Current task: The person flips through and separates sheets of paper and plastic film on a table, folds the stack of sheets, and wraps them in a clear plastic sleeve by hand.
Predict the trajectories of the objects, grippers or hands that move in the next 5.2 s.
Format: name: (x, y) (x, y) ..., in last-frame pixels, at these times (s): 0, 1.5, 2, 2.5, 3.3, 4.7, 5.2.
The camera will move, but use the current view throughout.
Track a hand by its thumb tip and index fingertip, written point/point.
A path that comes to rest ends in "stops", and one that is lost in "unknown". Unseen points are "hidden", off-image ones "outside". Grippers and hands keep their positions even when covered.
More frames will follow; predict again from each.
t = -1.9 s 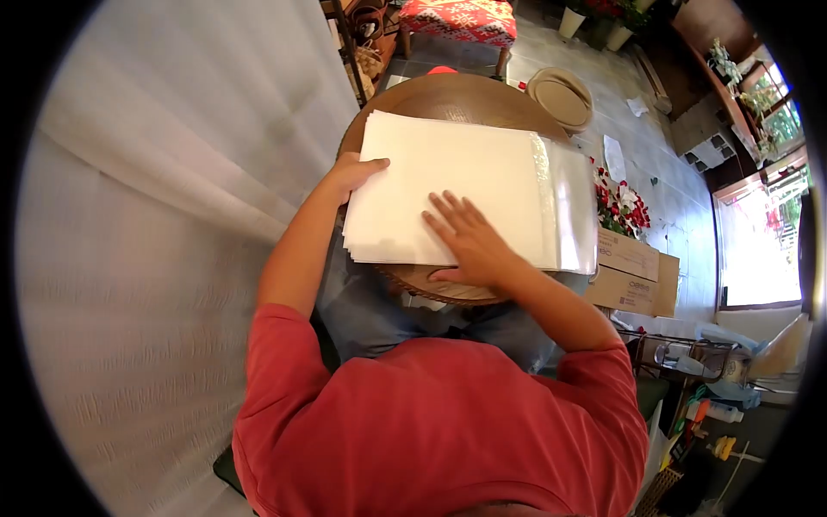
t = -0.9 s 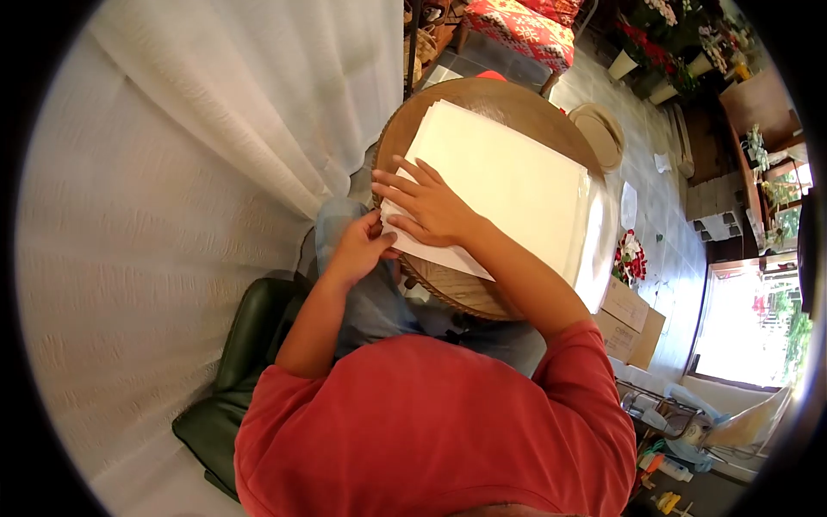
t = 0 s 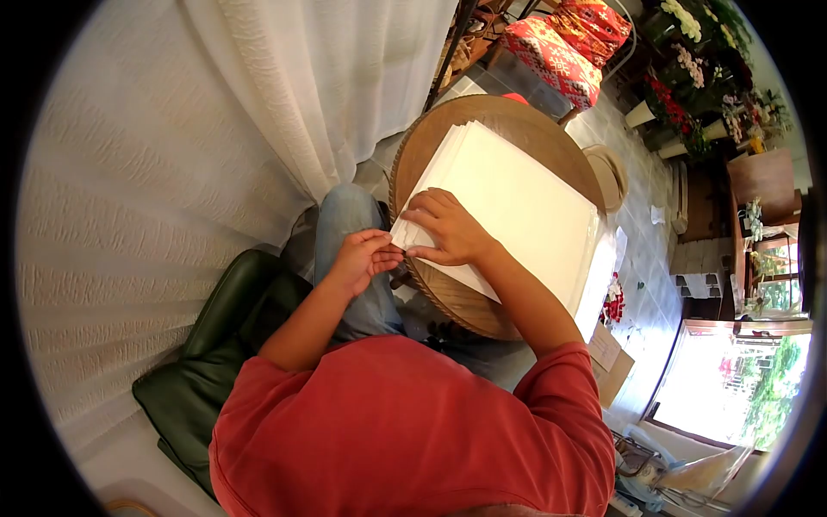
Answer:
right hand: (412, 247)/(408, 219) (402, 250)/(404, 216) (404, 259)/(400, 215) (410, 253)/(402, 219) (413, 257)/(414, 218) (422, 241)/(417, 222) (433, 239)/(420, 226)

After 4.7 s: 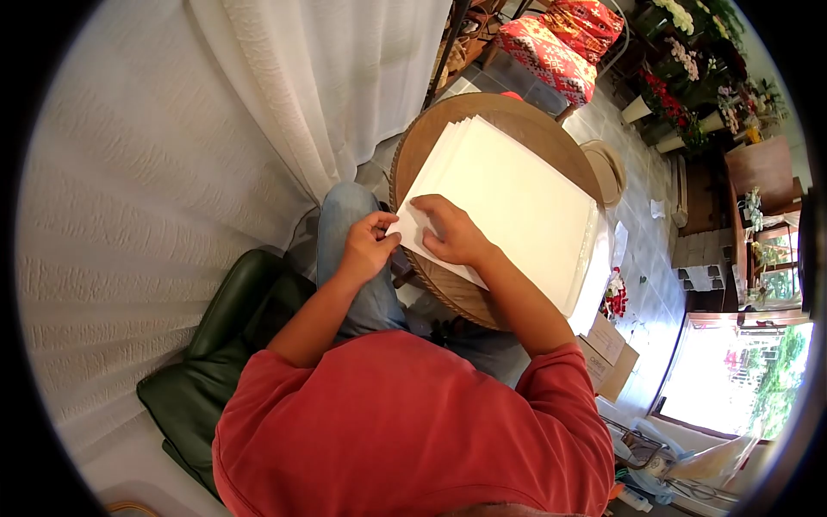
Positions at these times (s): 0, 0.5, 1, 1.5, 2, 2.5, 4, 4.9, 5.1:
stack of white paper and clear plastic sheets: (504, 215) (507, 217) (510, 221) (530, 234) (526, 231) (521, 237) (537, 256) (530, 244) (526, 251)
left hand: (399, 236)/(400, 222) (402, 223)/(396, 223) (398, 226)/(393, 232) (389, 217)/(385, 209) (418, 243)/(415, 232) (478, 265)/(474, 268) (512, 162)/(514, 131) (405, 207)/(395, 202) (407, 224)/(398, 219)
right hand: (423, 234)/(417, 215) (433, 232)/(420, 219) (422, 245)/(409, 226) (428, 243)/(437, 204) (545, 177)/(560, 171) (545, 180)/(558, 179) (604, 288)/(611, 297) (602, 290)/(600, 293) (597, 292)/(593, 290)

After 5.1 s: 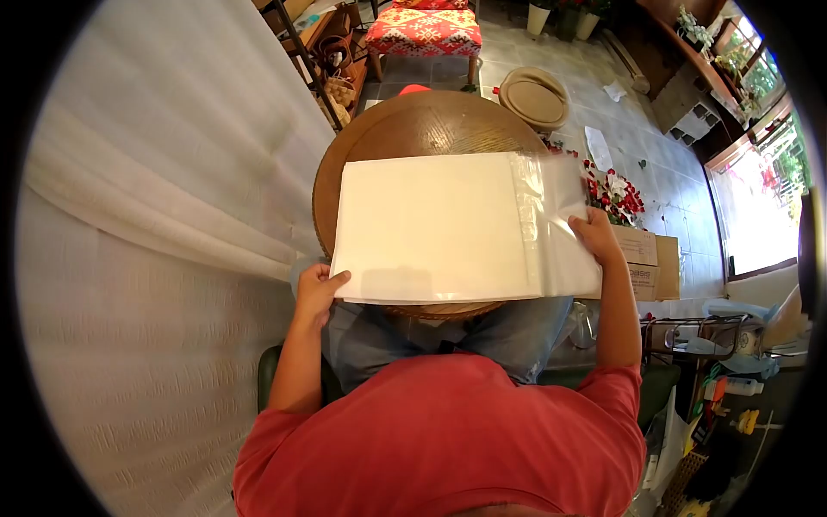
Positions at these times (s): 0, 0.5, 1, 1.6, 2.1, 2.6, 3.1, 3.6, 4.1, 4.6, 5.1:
stack of white paper and clear plastic sheets: (465, 229) (459, 200) (476, 139) (462, 136) (457, 150) (448, 171) (435, 182) (434, 181) (430, 155) (451, 161) (441, 168)
left hand: (347, 272)/(341, 272) (356, 229)/(354, 218) (341, 207)/(334, 196) (328, 180)/(318, 174) (323, 185)/(312, 169) (323, 199)/(311, 176) (321, 198)/(311, 176) (325, 191)/(321, 176) (303, 169)/(303, 152) (358, 128)/(359, 135) (360, 136)/(357, 142)
right hand: (570, 218)/(567, 219) (579, 183)/(578, 189) (582, 174)/(577, 166) (582, 173)/(580, 167) (579, 181)/(579, 174) (565, 155)/(633, 92) (470, 165)/(478, 118) (478, 146)/(497, 142) (472, 107)/(491, 97) (464, 103)/(466, 86) (466, 123)/(475, 112)

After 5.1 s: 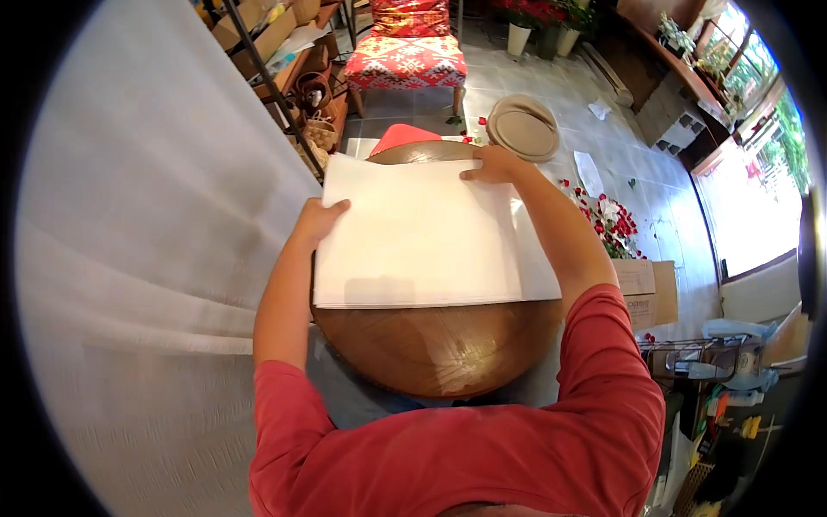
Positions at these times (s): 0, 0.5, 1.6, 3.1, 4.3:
stack of white paper and clear plastic sheets: (439, 233) (443, 237) (450, 159) (449, 227) (444, 228)
left hand: (349, 202)/(346, 207) (339, 218)/(342, 209) (321, 205)/(305, 190) (407, 173)/(400, 154) (399, 166)/(401, 157)
right hand: (464, 179)/(472, 163) (543, 211)/(545, 210) (555, 194)/(554, 192) (457, 175)/(461, 161) (458, 166)/(463, 161)

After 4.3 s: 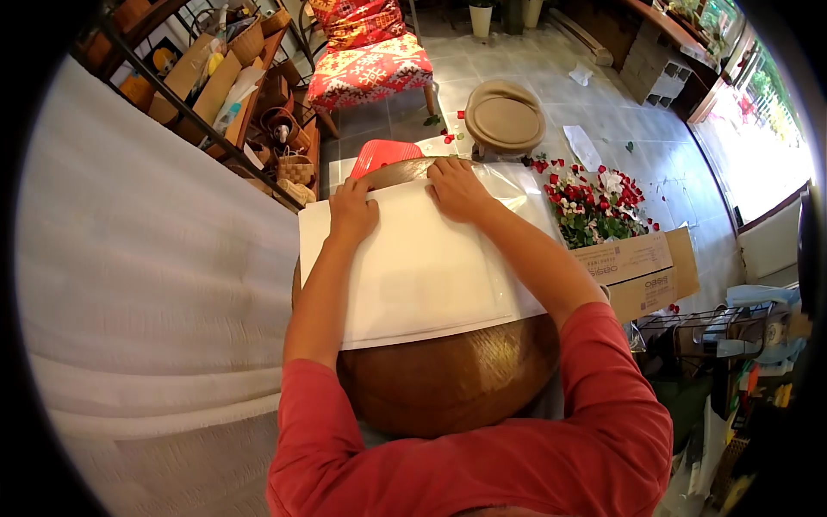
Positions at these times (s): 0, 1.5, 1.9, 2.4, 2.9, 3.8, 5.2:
stack of white paper and clear plastic sheets: (429, 258) (428, 256) (434, 259) (432, 271) (434, 277) (435, 263) (422, 261)
left hand: (368, 201)/(368, 190) (372, 207)/(373, 192) (369, 218)/(371, 207) (373, 218)/(374, 207) (379, 231)/(377, 215) (406, 234)/(401, 198) (357, 354)/(322, 315)
right hand: (430, 189)/(435, 180) (471, 185)/(467, 178) (480, 194)/(471, 191) (473, 191)/(475, 187) (479, 196)/(473, 191) (441, 220)/(435, 187) (355, 217)/(361, 194)

